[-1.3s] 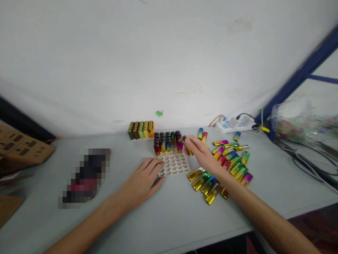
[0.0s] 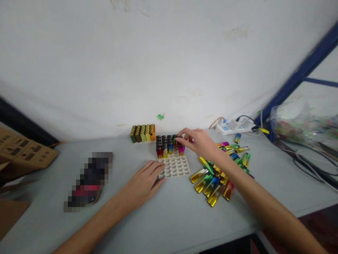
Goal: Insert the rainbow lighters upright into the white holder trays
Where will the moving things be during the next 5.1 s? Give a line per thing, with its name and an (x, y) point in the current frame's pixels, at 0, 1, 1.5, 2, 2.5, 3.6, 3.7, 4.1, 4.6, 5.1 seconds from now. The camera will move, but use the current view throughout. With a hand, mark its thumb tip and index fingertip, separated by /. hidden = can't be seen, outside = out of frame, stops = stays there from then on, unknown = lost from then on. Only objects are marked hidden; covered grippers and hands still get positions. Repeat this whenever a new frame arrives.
pink and gold lighter: (222, 144) (222, 144) (222, 144) (222, 144) (218, 144) (204, 144) (208, 140) (212, 145) (216, 146) (216, 146)
right hand: (177, 140)/(178, 138) (223, 136)/(222, 135) (224, 144)/(221, 142) (234, 149)/(231, 147) (221, 146)/(220, 144) (204, 138)/(202, 141) (207, 136)/(206, 136) (213, 139)/(214, 138) (199, 140)/(202, 126) (199, 135)/(200, 136)

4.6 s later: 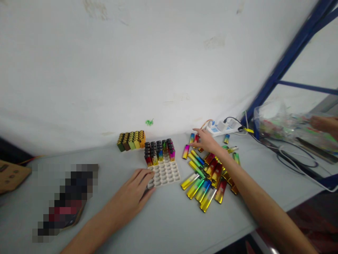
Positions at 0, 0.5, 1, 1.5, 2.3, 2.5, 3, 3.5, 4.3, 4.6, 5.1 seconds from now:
red and gold lighter: (196, 139) (192, 138) (184, 144) (189, 148) (161, 159) (154, 163) (151, 165) stops
red and gold lighter: hidden hidden hidden hidden (210, 157) (210, 157) (210, 157) (210, 157) (210, 157) (210, 157) (191, 154)
right hand: (191, 143)/(192, 129) (188, 139)/(189, 139) (183, 137)/(179, 146) (185, 140)/(188, 152) (159, 161)/(159, 158) (149, 159)/(154, 160) (148, 166)/(150, 163) (171, 158)/(174, 160) (219, 169)/(211, 166) (218, 168)/(216, 165) (194, 155)/(191, 153)

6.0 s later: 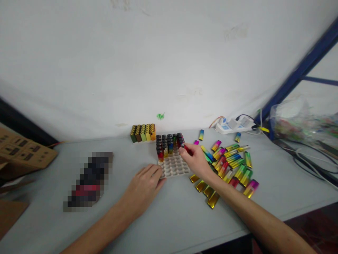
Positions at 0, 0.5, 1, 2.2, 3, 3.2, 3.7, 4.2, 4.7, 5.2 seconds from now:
red and gold lighter: (186, 151) (173, 153) (163, 160) (161, 159) (161, 159) (161, 159) (161, 159) (161, 159) hidden hidden
red and gold lighter: (220, 162) (220, 162) (220, 162) (220, 161) (185, 148) (182, 153) (186, 156) (181, 154) (163, 163) (161, 163)
right hand: (178, 148)/(186, 157) (171, 153)/(174, 159) (162, 162)/(165, 162) (218, 166)/(218, 165) (179, 141)/(183, 152) (177, 146)/(177, 153) (178, 151)/(186, 164) (176, 153)/(180, 162) (162, 163)/(165, 161) (159, 164)/(165, 161)

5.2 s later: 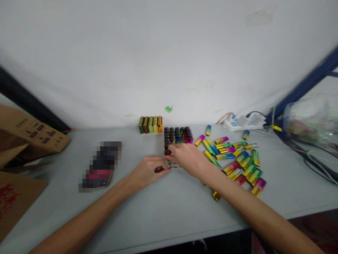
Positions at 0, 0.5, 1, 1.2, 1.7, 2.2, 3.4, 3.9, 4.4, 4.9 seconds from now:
blue and gold lighter: (225, 157) (219, 151) (214, 146) (211, 136) (214, 121) (200, 140) (197, 142) (179, 143) stops
right hand: (166, 156)/(172, 153) (200, 153)/(203, 155) (211, 147)/(212, 146) (212, 139)/(212, 138) (215, 121)/(214, 119) (199, 139)/(197, 141) (187, 141)/(183, 141) (178, 145)/(179, 142) (176, 144)/(181, 139) (222, 138)/(219, 134)

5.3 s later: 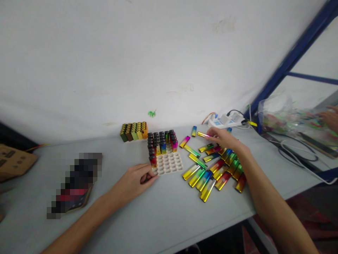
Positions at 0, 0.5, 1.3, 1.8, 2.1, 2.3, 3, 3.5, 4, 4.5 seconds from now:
pink and gold lighter: (205, 135) (201, 134) (203, 139) (192, 142) (183, 153) (178, 150) stops
blue and gold lighter: (194, 131) (194, 131) (194, 131) (194, 131) (194, 131) (194, 131) (194, 131) (194, 131) (198, 137) (196, 136)
right hand: (205, 138)/(206, 137) (198, 132)/(200, 137) (194, 131)/(200, 143) (186, 139)/(190, 145) (179, 150)/(184, 153) (179, 148)/(183, 152) (180, 149)/(184, 147) (196, 136)/(192, 131) (200, 140)/(198, 132) (192, 137)/(193, 139)

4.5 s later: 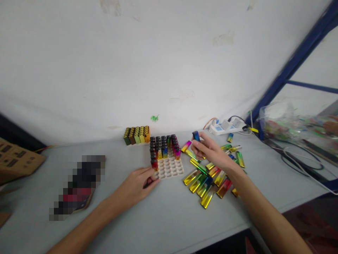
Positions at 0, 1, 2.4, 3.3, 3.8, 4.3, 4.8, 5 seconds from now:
blue and gold lighter: (197, 141) (193, 151) (166, 155) stops
green and gold lighter: (208, 153) (208, 153) (208, 153) (208, 153) (211, 154) (201, 138) (188, 151) (183, 150)
right hand: (194, 142)/(195, 144) (184, 149)/(192, 158) (165, 159)/(168, 154) (172, 151)/(174, 146) (208, 153)/(208, 151) (201, 142)/(202, 140) (185, 145)/(182, 154) (179, 150)/(181, 158)

